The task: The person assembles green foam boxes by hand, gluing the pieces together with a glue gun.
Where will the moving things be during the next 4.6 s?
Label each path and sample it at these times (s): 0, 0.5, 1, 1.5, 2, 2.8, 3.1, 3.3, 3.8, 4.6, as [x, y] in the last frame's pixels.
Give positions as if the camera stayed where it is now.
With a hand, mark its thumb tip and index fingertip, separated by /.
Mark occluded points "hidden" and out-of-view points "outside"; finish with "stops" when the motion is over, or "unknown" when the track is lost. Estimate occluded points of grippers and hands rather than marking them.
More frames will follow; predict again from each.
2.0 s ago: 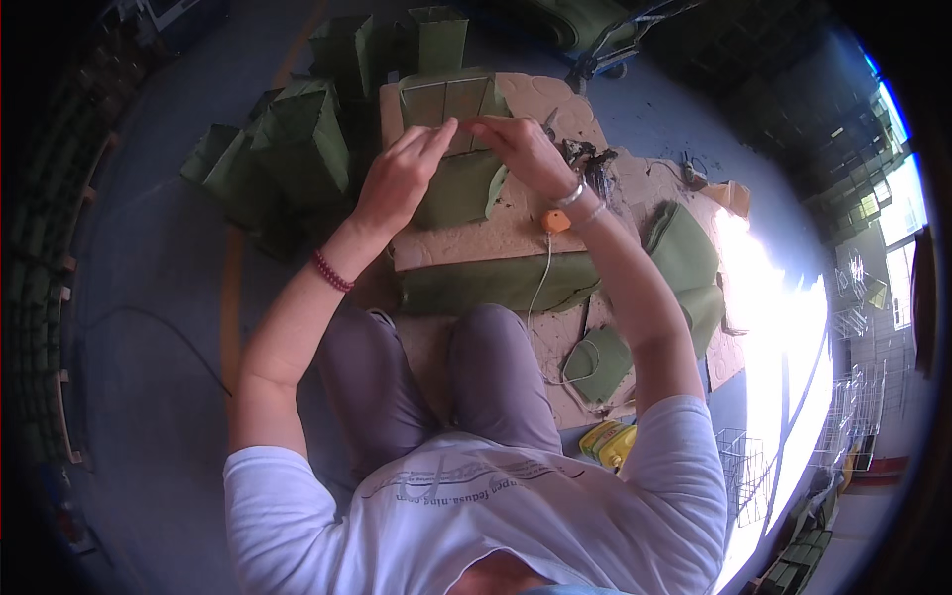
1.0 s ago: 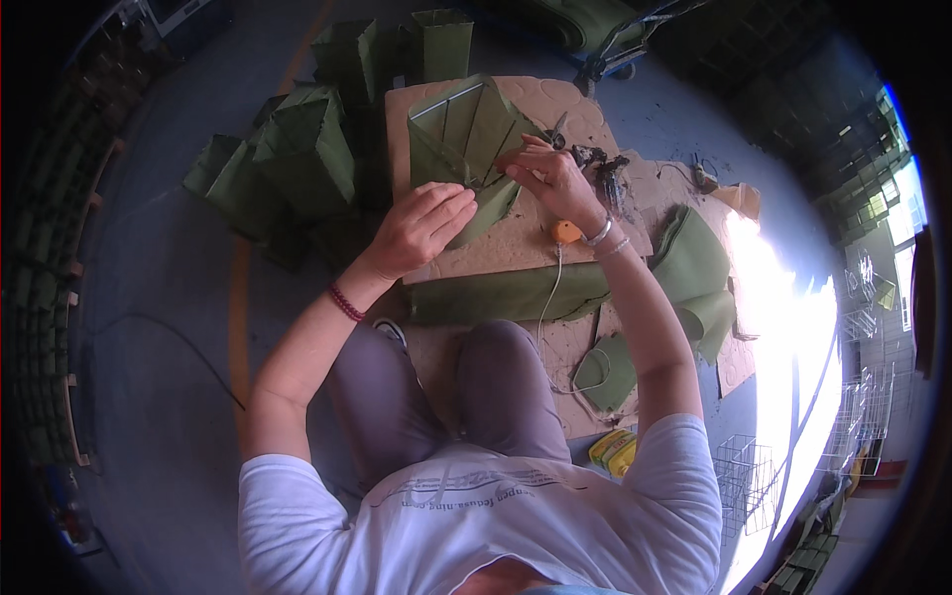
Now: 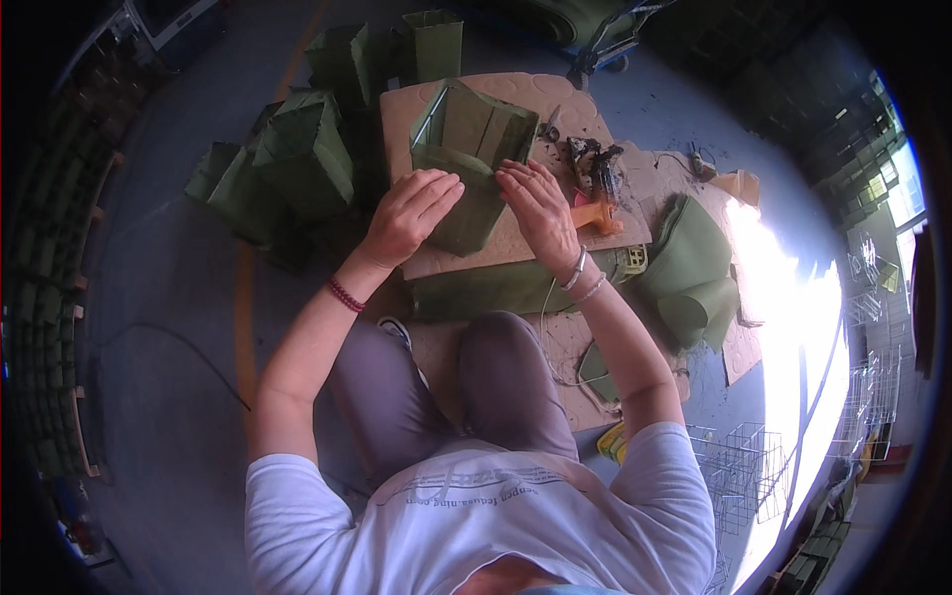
green foam box with wire frame: [467, 164] [456, 170] [464, 162] [460, 168] [459, 163] [467, 156] [472, 154] [481, 159] [490, 160] [490, 166]
left hand: [442, 207]/[460, 185] [473, 172]/[476, 168] [453, 183]/[464, 163] [457, 176]/[463, 167] [456, 178]/[464, 165] [474, 195]/[478, 167] [444, 179]/[444, 166] [438, 181]/[450, 157] [454, 149]/[462, 136] [478, 177]/[481, 167]
right hand: [510, 195]/[503, 174] [496, 182]/[491, 182] [488, 192]/[480, 165] [478, 171]/[477, 169] [481, 186]/[475, 178] [475, 182]/[483, 185] [465, 179]/[473, 180] [560, 164]/[549, 143] [527, 179]/[512, 163] [511, 121]/[499, 113]

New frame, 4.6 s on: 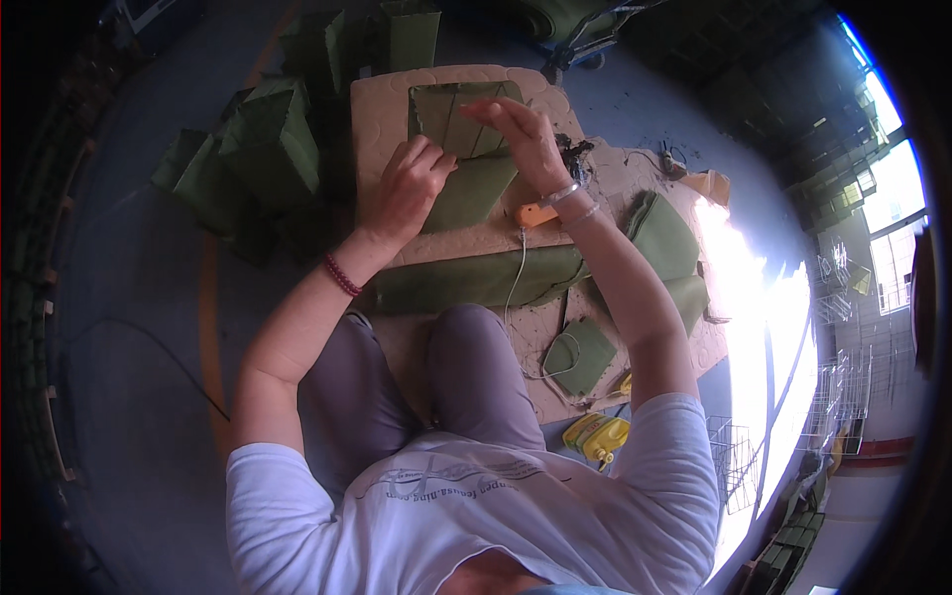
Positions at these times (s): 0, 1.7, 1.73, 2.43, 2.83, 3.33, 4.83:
green foam box with wire frame: [461, 158] [469, 153] [466, 154] [450, 157] [446, 161] [435, 160] [440, 166]
left hand: [448, 169]/[451, 158] [443, 160]/[451, 142] [444, 165]/[451, 149] [420, 168]/[434, 147] [392, 101]/[393, 91] [395, 109]/[397, 101] [403, 107]/[398, 106]
right hand: [485, 113]/[474, 104] [482, 167]/[477, 156] [480, 170]/[476, 159] [440, 172]/[441, 167] [479, 77]/[477, 68] [418, 91]/[418, 93] [421, 97]/[416, 97]

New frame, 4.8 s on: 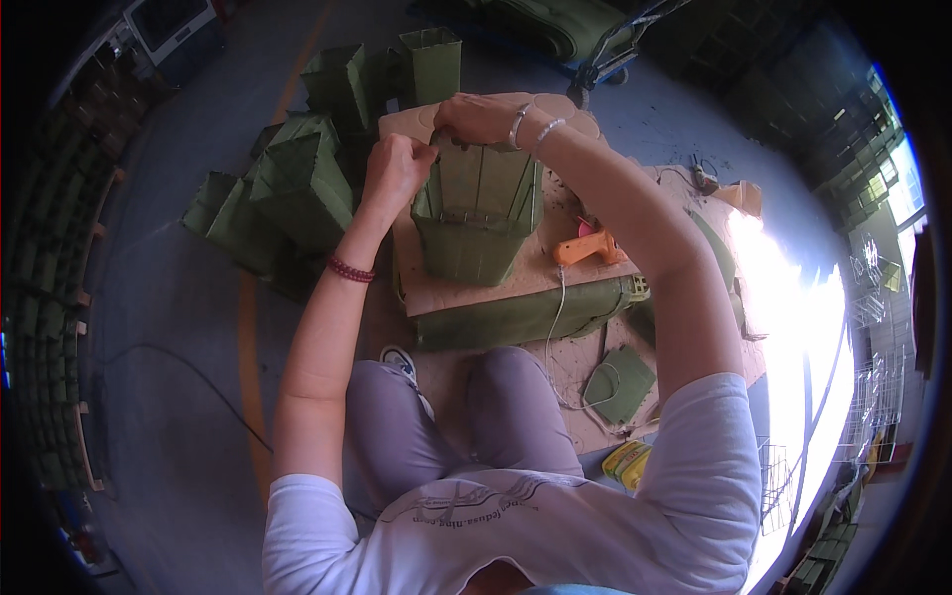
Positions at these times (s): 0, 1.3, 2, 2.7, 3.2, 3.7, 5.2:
left hand: [432, 150]/[427, 149] [432, 172]/[422, 181] [437, 173]/[423, 187] [423, 181]/[416, 183] [419, 164]/[400, 176] [421, 169]/[396, 185] [405, 199]/[386, 205]
right hand: [449, 138]/[445, 137] [447, 140]/[444, 136] [453, 135]/[452, 134] [466, 145]/[469, 145] [502, 128]/[503, 126] [613, 301]/[607, 293] [576, 324]/[568, 319]

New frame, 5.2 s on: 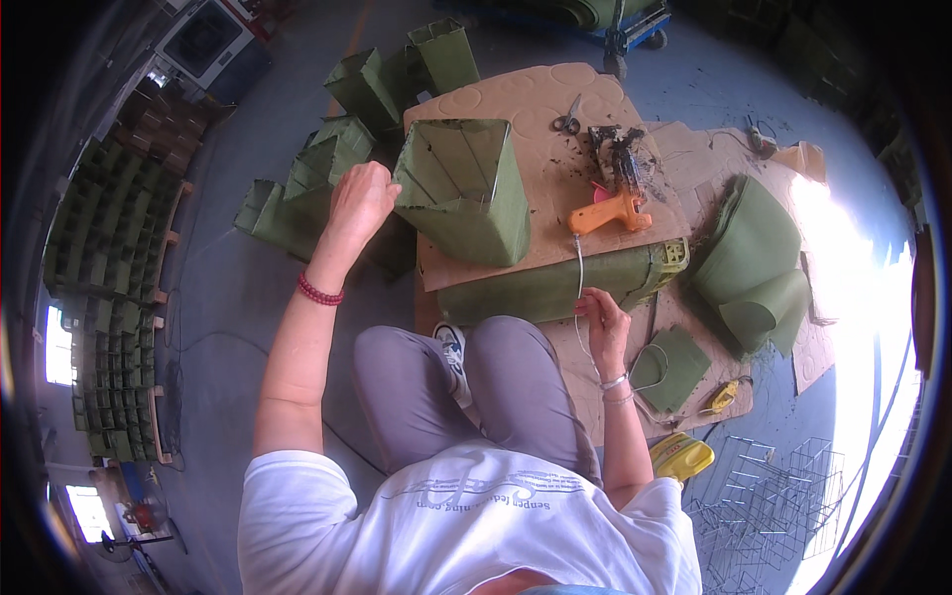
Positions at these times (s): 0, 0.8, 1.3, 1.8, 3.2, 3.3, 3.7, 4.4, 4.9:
green foam box with wire frame: [464, 192] [470, 189] [477, 166] [508, 198] [408, 195] [395, 204] [379, 228] [433, 213] [447, 198]
left hand: [392, 183]/[375, 191] [415, 158]/[399, 169] [427, 129]/[415, 141] [487, 149]/[482, 158] [355, 164]/[349, 158] [326, 197]/[323, 189] [295, 256]/[294, 246] [402, 161]/[400, 157] [430, 143]/[427, 143]
right hand: [591, 296]/[584, 292] [575, 284]/[570, 280] [526, 220]/[511, 239] [575, 199]/[577, 187] [553, 232]/[543, 231] [527, 221]/[518, 220] [461, 190]/[453, 199] [615, 210]/[613, 212] [623, 198]/[620, 192]

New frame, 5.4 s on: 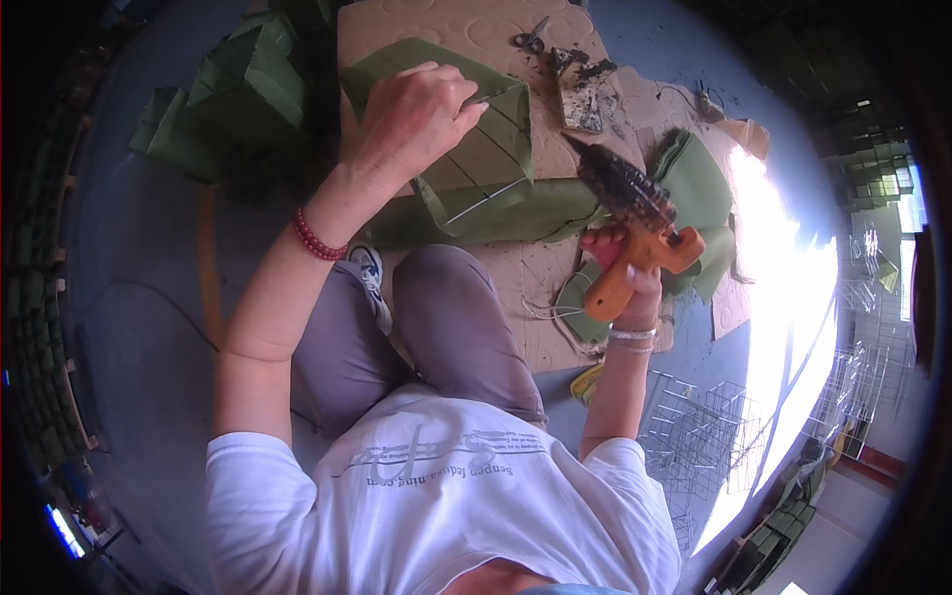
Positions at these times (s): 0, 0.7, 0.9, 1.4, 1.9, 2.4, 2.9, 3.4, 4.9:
green foam box with wire frame: [454, 137] [462, 147] [454, 146] [443, 139] [437, 138] [434, 138] [438, 139] [437, 139] [446, 133]
orange glue gun: [640, 223] [537, 282] [532, 282] [520, 284] [514, 280] [510, 273] [503, 267] [514, 279] [552, 255]
left hand: [476, 106]/[466, 91] [473, 112]/[465, 93] [444, 108]/[439, 88] [403, 102]/[393, 87] [388, 99]/[379, 84] [384, 98]/[375, 81] [392, 102]/[382, 84] [389, 101]/[379, 83] [456, 89]/[446, 80]
right hand: [627, 262]/[618, 224] [524, 325]/[522, 304] [512, 331]/[512, 310] [498, 340]/[505, 318] [492, 342]/[498, 318] [486, 333]/[497, 309] [481, 326]/[490, 302] [491, 335]/[499, 312] [536, 304]/[542, 292]

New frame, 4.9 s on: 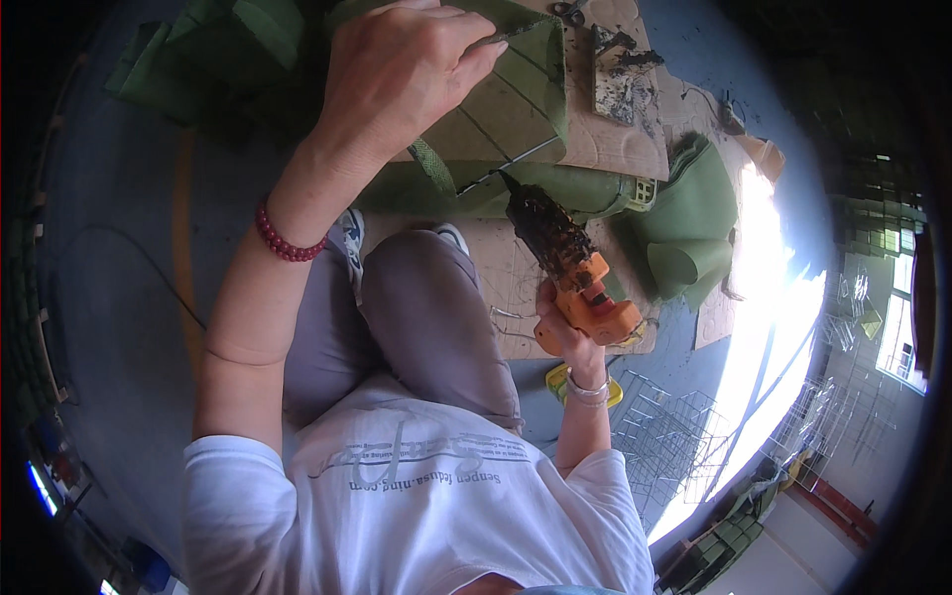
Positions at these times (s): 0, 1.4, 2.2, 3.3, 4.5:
green foam box with wire frame: [476, 97] [482, 93] [479, 96] [486, 95] [493, 88]
orange glue gun: [571, 262] [582, 257] [590, 255] [605, 243] [613, 230]
left hand: [501, 44]/[488, 30] [520, 50]/[494, 44] [525, 47]/[491, 48] [535, 37]/[505, 38] [556, 23]/[524, 31]
right hand: [538, 306]/[546, 293] [550, 294]/[560, 276] [562, 294]/[569, 267] [569, 285]/[583, 261] [575, 267]/[587, 249]

